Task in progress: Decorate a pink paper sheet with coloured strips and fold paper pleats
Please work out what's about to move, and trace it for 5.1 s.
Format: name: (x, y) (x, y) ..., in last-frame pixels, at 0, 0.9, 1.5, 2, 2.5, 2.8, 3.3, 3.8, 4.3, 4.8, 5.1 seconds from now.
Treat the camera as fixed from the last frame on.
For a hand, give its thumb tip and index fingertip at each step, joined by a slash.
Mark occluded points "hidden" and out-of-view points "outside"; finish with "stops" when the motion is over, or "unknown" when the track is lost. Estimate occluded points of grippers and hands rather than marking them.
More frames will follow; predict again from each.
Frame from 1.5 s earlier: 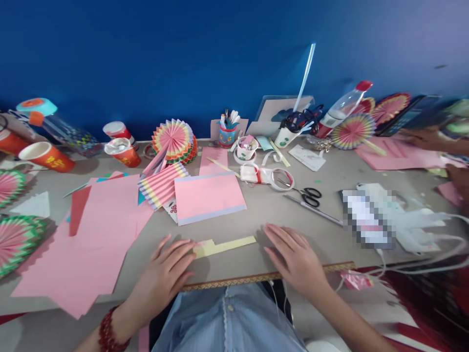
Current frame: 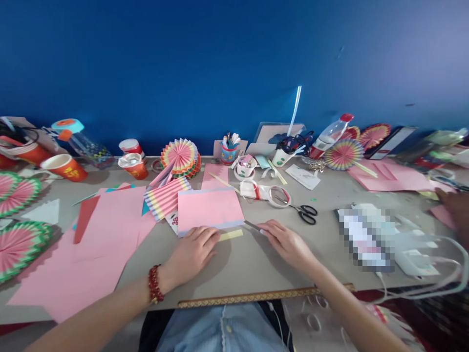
left hand: (217, 250)/(223, 236) (228, 288)/(238, 243) unknown

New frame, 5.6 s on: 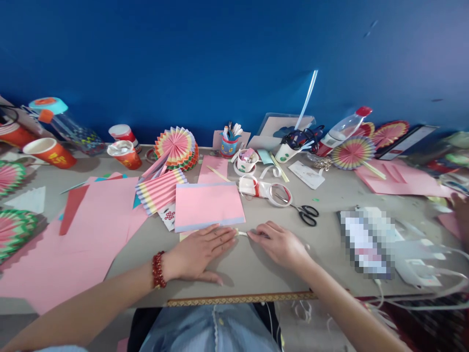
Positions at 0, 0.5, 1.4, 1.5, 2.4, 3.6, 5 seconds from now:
silver craft knife: (248, 234) (246, 237) (242, 241) (242, 241) (239, 239) (231, 240) (220, 242)
left hand: (224, 283)/(239, 241) (224, 282)/(240, 240) (225, 285)/(240, 238) (224, 284)/(239, 238) (211, 283)/(225, 239) (209, 288)/(225, 239) (194, 285)/(210, 237)
right hand: (261, 237)/(249, 235) (257, 243)/(246, 237) (248, 246)/(242, 245) (246, 246)/(242, 246) (251, 245)/(239, 244) (242, 246)/(232, 245) (225, 250)/(221, 251)

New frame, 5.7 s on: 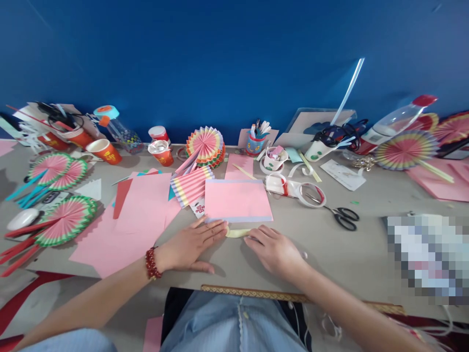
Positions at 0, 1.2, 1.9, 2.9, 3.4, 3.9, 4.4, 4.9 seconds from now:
silver craft knife: (248, 238) (249, 239) (244, 239) (240, 238) (239, 238) (239, 238) (235, 240) (227, 240)
right hand: (253, 245)/(248, 245) (253, 245)/(247, 244) (250, 246)/(244, 247) (248, 246)/(244, 248) (247, 245)/(243, 246) (245, 245)/(241, 247) (239, 248)/(236, 248) (232, 248)/(232, 249)

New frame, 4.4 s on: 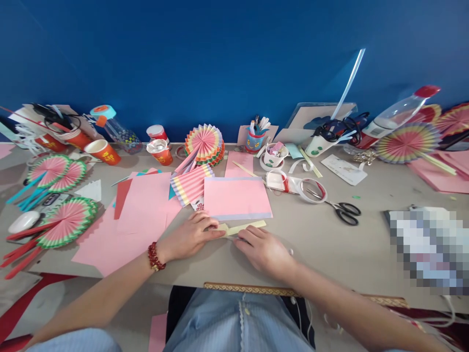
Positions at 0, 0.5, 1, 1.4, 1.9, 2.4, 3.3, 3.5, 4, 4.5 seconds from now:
silver craft knife: (237, 239) (230, 239) (227, 240) (225, 241) (249, 244) (288, 228) (316, 244) stops
pale yellow paper strip with tab: (234, 230) (233, 229) (234, 229) (234, 229) (235, 232) (234, 232) (234, 240) (240, 242) (233, 240) (233, 241)
narrow pale yellow paper strip: hidden hidden hidden hidden hidden hidden hidden (238, 237) (234, 201) (228, 198)
left hand: (210, 234)/(228, 232) (209, 234)/(227, 233) (208, 238)/(228, 234) (209, 238)/(228, 235) (211, 240)/(222, 235) (217, 240)/(216, 238) (221, 240)/(219, 237) (226, 238)/(224, 234) (227, 193)/(227, 195) (220, 239)/(221, 229)
right hand: (241, 246)/(238, 246) (235, 247)/(234, 247) (231, 248)/(229, 247) (229, 248)/(227, 247) (261, 253)/(249, 249) (293, 232)/(283, 224) (261, 239)/(260, 243) (261, 234)/(258, 237) (259, 241)/(256, 236) (264, 240)/(263, 245)

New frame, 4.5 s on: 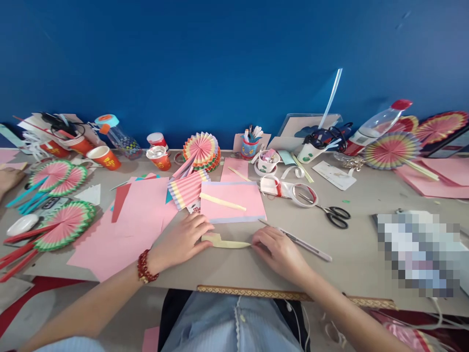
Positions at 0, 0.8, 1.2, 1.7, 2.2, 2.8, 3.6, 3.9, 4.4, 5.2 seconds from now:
silver craft knife: (302, 243) (283, 233) (261, 238) (238, 245) (237, 245) (238, 244) (237, 245) (237, 245) (235, 245) (232, 250)
left hand: (214, 241)/(215, 232) (217, 248)/(218, 252) (218, 243)/(219, 246) (219, 238)/(220, 241) (211, 244)/(215, 245) (207, 263)/(219, 252) (212, 241)/(222, 240) stops
right hand: (256, 242)/(255, 247) (279, 235)/(275, 228) (269, 241)/(261, 237) (246, 249)/(238, 245) (247, 249)/(238, 245) (245, 247)/(239, 246) (247, 246)/(239, 245) (246, 247)/(238, 245) (245, 249)/(236, 246) (241, 253)/(233, 250)

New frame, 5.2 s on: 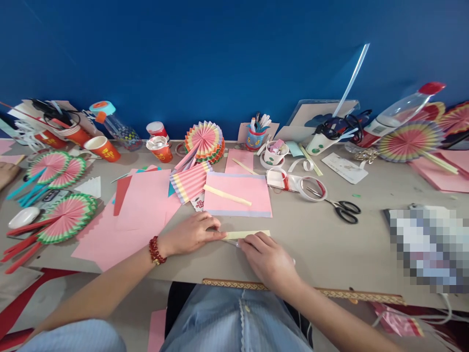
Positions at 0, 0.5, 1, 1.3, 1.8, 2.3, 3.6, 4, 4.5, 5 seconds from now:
silver craft knife: (237, 243) (232, 243) (228, 249) (230, 264) (305, 233) (326, 238) stops
pale yellow paper strip with tab: (238, 235) (238, 233) (238, 233) (237, 233) (238, 233) (231, 220) (248, 222) (245, 222) (240, 221) (236, 219)
left hand: (214, 235)/(230, 235) (212, 235)/(230, 236) (211, 234)/(230, 236) (214, 240)/(223, 236) (216, 235)/(218, 238) (209, 218)/(208, 224) (247, 214)/(246, 216) (233, 199)/(235, 205) (220, 201)/(223, 207) (212, 200)/(215, 204)
right hand: (246, 246)/(238, 243) (240, 246)/(232, 242) (235, 252)/(228, 247) (241, 262)/(232, 258) (290, 238)/(282, 228) (259, 229)/(259, 233) (248, 217)/(243, 221) (292, 152)/(287, 154) (287, 146)/(283, 151) (290, 148)/(281, 148)

